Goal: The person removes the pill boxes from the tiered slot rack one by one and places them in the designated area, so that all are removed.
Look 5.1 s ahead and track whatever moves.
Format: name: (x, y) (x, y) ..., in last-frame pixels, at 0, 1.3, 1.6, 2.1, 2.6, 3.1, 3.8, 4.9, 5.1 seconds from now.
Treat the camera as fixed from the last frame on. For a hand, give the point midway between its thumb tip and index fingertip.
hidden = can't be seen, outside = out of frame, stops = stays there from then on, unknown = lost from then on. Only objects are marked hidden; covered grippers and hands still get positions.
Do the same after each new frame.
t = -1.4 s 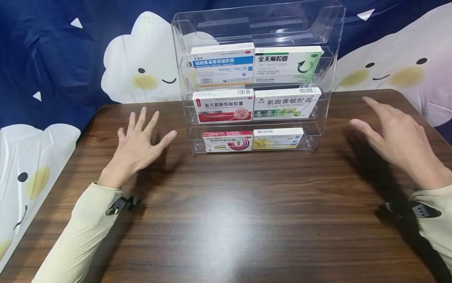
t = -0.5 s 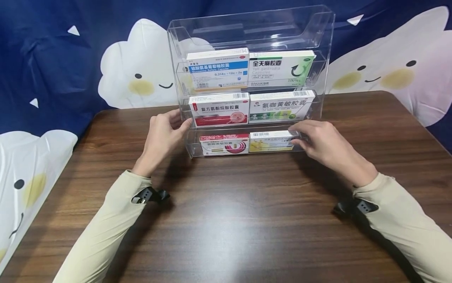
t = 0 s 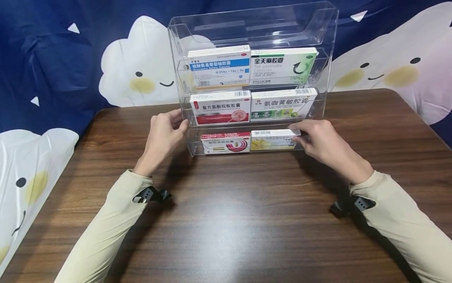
yellow and white pill box: (275, 140) (283, 150) (280, 164) (277, 166) (277, 165) stops
right hand: (296, 133) (309, 140) (303, 152) (299, 153) (286, 170) (283, 167) (263, 139) (254, 137) (255, 135)

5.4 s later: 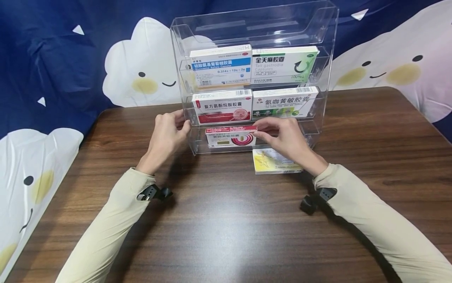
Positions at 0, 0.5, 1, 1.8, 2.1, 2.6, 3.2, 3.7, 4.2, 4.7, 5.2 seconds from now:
small white pill box with magenta rings: (231, 137) (233, 136) (232, 143) (227, 160) (227, 163) (224, 169) (226, 167) (229, 164) stops
right hand: (259, 131) (262, 129) (262, 135) (254, 150) (254, 151) (241, 171) (243, 179) (247, 173) (249, 170) (282, 110) (301, 91)

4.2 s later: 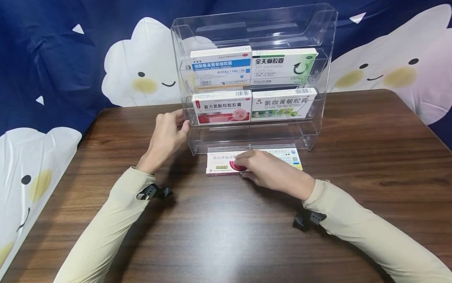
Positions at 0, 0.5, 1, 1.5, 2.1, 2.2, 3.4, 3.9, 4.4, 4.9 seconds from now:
white pill box with green picture strip: (282, 105) (282, 105) (282, 105) (283, 105) (283, 97) (284, 96) (291, 137) (291, 187) stops
right hand: (248, 170) (282, 111) (300, 92) (303, 94) (309, 89) (310, 87) (316, 125) (308, 171) (306, 172) (293, 192)

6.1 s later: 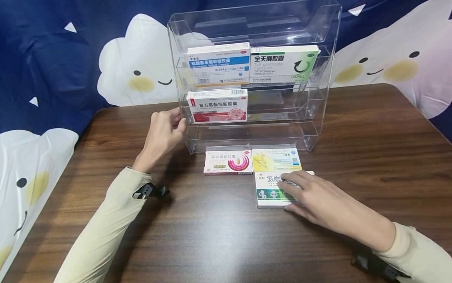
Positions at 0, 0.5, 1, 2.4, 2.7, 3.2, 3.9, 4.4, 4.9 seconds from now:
red and white pill box: (218, 106) (218, 106) (218, 106) (218, 106) (218, 106) (214, 106) (226, 96) (236, 109) (226, 137)
right hand: (286, 196) (284, 196) (284, 197) (281, 159) (271, 114) (248, 102) (260, 95) (273, 104) (262, 133)

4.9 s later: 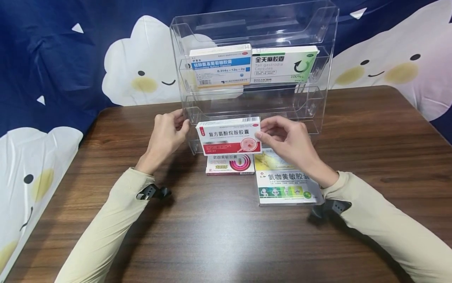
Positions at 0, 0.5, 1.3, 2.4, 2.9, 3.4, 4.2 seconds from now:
red and white pill box: (230, 137) (222, 176) (223, 189) (228, 188) stops
right hand: (264, 132) (252, 164) (251, 173) (239, 198) (240, 198) (243, 191) (306, 71)

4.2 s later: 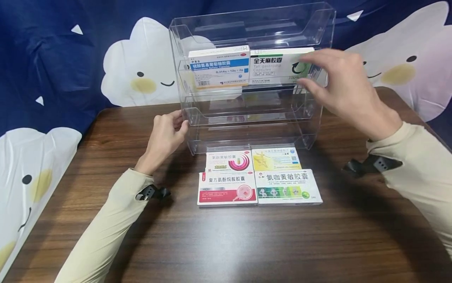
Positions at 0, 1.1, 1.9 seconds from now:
green and white pill box with circular arrow: (281, 67) (281, 67) (288, 57)
right hand: (303, 72) (313, 51) (321, 39)

